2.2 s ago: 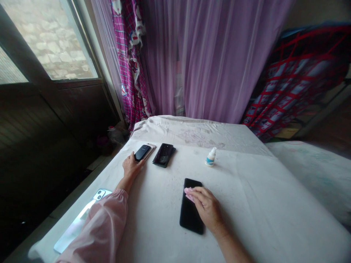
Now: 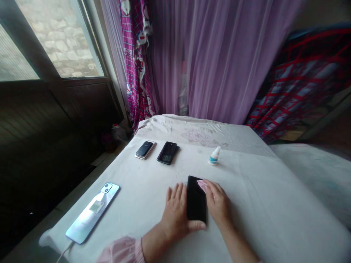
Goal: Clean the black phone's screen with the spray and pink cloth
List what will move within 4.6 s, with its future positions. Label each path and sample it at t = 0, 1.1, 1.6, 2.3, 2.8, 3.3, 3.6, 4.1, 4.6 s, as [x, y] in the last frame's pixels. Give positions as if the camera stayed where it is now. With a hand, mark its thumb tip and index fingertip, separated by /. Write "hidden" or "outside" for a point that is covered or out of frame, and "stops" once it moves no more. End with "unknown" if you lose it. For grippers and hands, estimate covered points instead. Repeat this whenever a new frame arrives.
pink cloth: [203, 186] [197, 180] [194, 181] [196, 180] [184, 190] [188, 187] [199, 180] [194, 187] [193, 203]
left hand: [203, 223]/[186, 185] [192, 226]/[183, 192] [193, 226]/[184, 193] [193, 225]/[182, 193] [187, 220]/[180, 197] stops
right hand: [206, 187]/[201, 180] [199, 179]/[192, 178] [197, 184]/[188, 182] [200, 182]/[192, 180] [189, 191]/[181, 189] [192, 186]/[184, 186] [201, 180]/[193, 179] [198, 190]/[189, 187] [199, 204]/[190, 199]

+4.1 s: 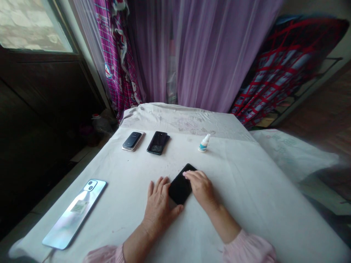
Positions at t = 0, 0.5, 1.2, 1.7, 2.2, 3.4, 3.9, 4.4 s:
pink cloth: [185, 175] [185, 190] [206, 179] [191, 175] [214, 182] [209, 171] [193, 173] [191, 170]
left hand: [179, 206]/[172, 186] [179, 204]/[172, 186] [184, 207]/[172, 184] [176, 202]/[174, 191] [174, 195]/[181, 183] [179, 196]/[171, 177] [181, 199]/[172, 175] [180, 199]/[173, 177]
right hand: [189, 177]/[181, 175] [191, 190]/[181, 187] [208, 172]/[203, 169] [194, 178]/[185, 174] [212, 178]/[209, 174] [214, 176]/[209, 168] [194, 177]/[193, 168] [192, 173]/[190, 165]

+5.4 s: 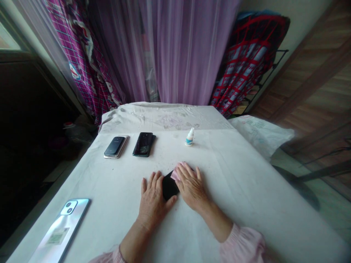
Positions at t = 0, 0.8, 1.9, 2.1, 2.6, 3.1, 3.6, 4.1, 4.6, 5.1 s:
black smartphone: [172, 185] [181, 178] [181, 180] [181, 178] [181, 180] [181, 179] [182, 178] [183, 178] [178, 181] [176, 184]
pink cloth: [176, 175] [191, 178] [186, 170] [190, 177] [186, 171] [186, 171] [192, 179] [193, 182] [184, 165] [177, 173]
left hand: [173, 194]/[164, 176] [185, 188]/[176, 169] [186, 188]/[178, 169] [185, 187]/[177, 169] [186, 187]/[178, 169] [185, 187]/[178, 169] [186, 187]/[178, 169] [185, 187]/[178, 169] [179, 197]/[168, 174] [174, 198]/[168, 178]
right hand: [176, 177]/[174, 166] [192, 187]/[188, 173] [187, 174]/[186, 164] [192, 183]/[189, 170] [189, 175]/[187, 165] [188, 175]/[186, 164] [193, 186]/[191, 172] [195, 187]/[192, 173] [186, 168]/[184, 159] [178, 174]/[174, 165]

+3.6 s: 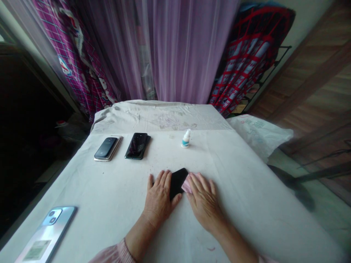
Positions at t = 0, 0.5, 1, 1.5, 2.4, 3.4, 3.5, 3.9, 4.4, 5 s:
black smartphone: [177, 183] [177, 183] [172, 186] [170, 189] [178, 186] stops
pink cloth: [187, 184] [188, 187] [179, 169] [171, 177] [200, 174] [174, 166] [173, 166] [177, 168] [183, 174] [181, 175]
left hand: [180, 192]/[173, 173] [179, 192]/[173, 173] [172, 204]/[162, 179] [168, 204]/[162, 183] [173, 210]/[169, 198] [189, 208]/[181, 186] [191, 210]/[182, 185] stops
right hand: [188, 191]/[186, 176] [190, 193]/[187, 178] [180, 172]/[179, 162] [172, 179]/[169, 169] [202, 168]/[197, 160] [176, 170]/[170, 164] [177, 171]/[170, 164] [179, 175]/[172, 167] [184, 182]/[176, 172] [184, 182]/[175, 172]

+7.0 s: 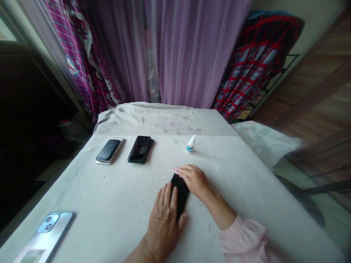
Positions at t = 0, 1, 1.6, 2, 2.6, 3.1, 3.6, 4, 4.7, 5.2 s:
pink cloth: [177, 171] [185, 176] [185, 180] [183, 184] [183, 186] [181, 179] [180, 175] [182, 187] [181, 182] [192, 188]
left hand: [184, 213]/[177, 189] [176, 211]/[179, 190] [174, 209]/[179, 186] [177, 206]/[179, 185] [175, 206]/[176, 183] [177, 207]/[176, 183] stops
right hand: [182, 172]/[174, 169] [190, 177]/[181, 174] [188, 183]/[180, 179] [187, 188]/[178, 183] [187, 190]/[177, 185] [185, 184]/[176, 180] [184, 179]/[177, 178] [187, 190]/[178, 189] [186, 186]/[178, 185] [196, 193]/[188, 189]

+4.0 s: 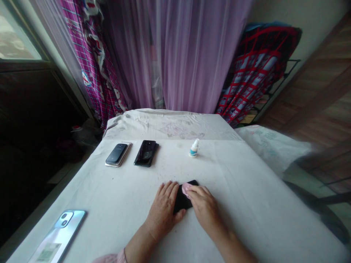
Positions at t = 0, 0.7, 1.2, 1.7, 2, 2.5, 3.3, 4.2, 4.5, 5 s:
pink cloth: [186, 189] [186, 184] [196, 190] [195, 190] [194, 184] [182, 184] [174, 185] [195, 188] [179, 198] [181, 197]
left hand: [182, 209]/[181, 186] [182, 210]/[181, 186] [183, 209]/[181, 185] [183, 210]/[181, 186] [182, 212]/[177, 186] [172, 212]/[166, 189] stops
right hand: [191, 193]/[182, 191] [190, 188]/[183, 187] [200, 195]/[192, 192] [200, 193]/[191, 190] [199, 188]/[191, 187] [184, 187]/[177, 184] [180, 190]/[172, 187] [198, 196]/[190, 192] [183, 204]/[175, 199] [185, 203]/[176, 197]

